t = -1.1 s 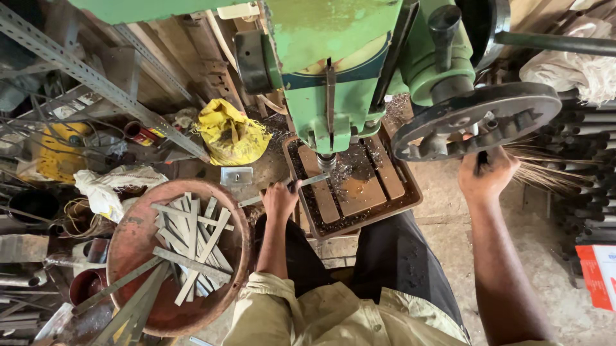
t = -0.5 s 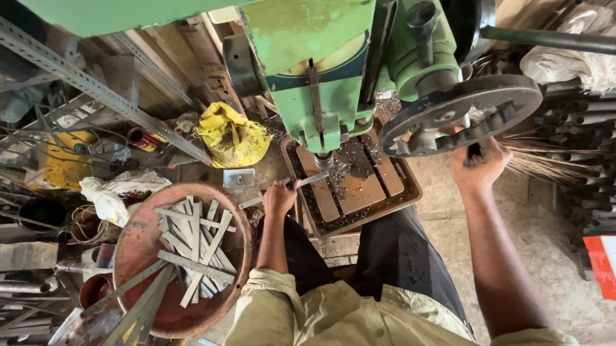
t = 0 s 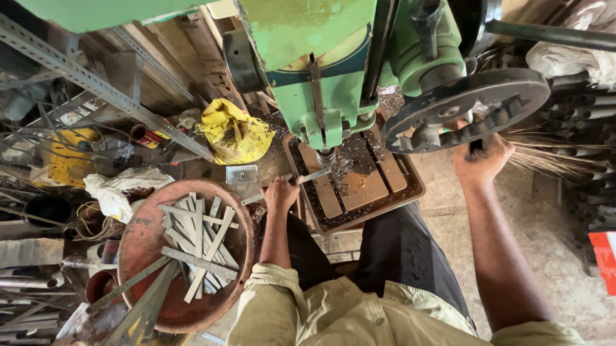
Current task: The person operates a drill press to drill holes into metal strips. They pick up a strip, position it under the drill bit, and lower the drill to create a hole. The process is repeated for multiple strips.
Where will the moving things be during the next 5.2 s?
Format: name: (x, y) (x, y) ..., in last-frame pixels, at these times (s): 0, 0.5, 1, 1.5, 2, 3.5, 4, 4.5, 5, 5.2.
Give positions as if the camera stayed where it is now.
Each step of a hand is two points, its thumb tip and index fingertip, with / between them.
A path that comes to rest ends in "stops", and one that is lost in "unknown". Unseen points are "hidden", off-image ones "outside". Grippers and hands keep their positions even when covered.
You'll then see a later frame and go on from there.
narrow flat metal strip: (286, 186) (287, 185) (291, 185) (298, 186) (292, 186) (279, 184) (271, 200) (183, 308) (185, 289) (185, 289)
wide flat metal strip: (199, 262) (199, 262) (199, 262) (199, 262) (199, 262) (199, 262) (199, 262) (199, 262) (199, 262) (182, 258)
black drill press handwheel: (466, 111) (465, 111) (466, 112) (447, 111) (472, 101) (457, 113) (452, 106) (457, 106) (425, 116) (442, 95)
left hand: (301, 176)/(292, 180) (302, 175)/(287, 185) (302, 175)/(284, 185) (303, 177)/(284, 184) (305, 176)/(293, 175) (305, 176)/(288, 185) (304, 176)/(292, 190) (238, 246)/(234, 257) (206, 284)/(189, 288) (204, 251)/(178, 256)
right hand: (462, 123)/(469, 114) (470, 127)/(471, 123) (463, 120)/(471, 113) (466, 125)/(465, 118) (469, 123)/(470, 115) (459, 123)/(467, 115) (483, 138)/(485, 133) (471, 132)/(468, 136) (447, 135)/(446, 141) (464, 133)/(461, 140)

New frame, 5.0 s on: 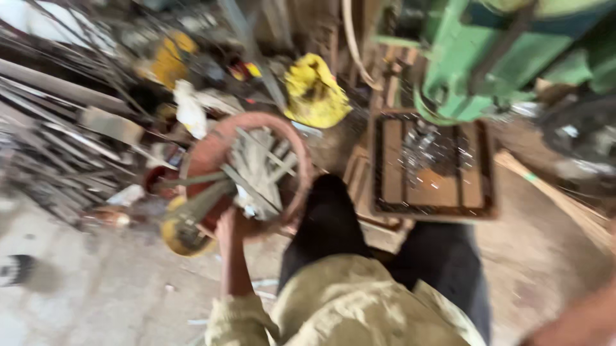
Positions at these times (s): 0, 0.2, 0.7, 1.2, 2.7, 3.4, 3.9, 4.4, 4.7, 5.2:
wide flat metal strip: (250, 189) (243, 179) (247, 225) (343, 167) (360, 165) stops
black drill press handwheel: (592, 130) outside (598, 125) outside outside outside outside outside outside outside
left hand: (257, 209)/(241, 207) (264, 182)/(242, 175) (259, 217)/(238, 214) (345, 164)/(346, 160) (378, 162)/(367, 157) (376, 163)/(360, 162) (376, 164)/(364, 164) (378, 162)/(371, 160) stops
right hand: (613, 160)/(602, 168) outside outside outside outside outside outside outside outside outside

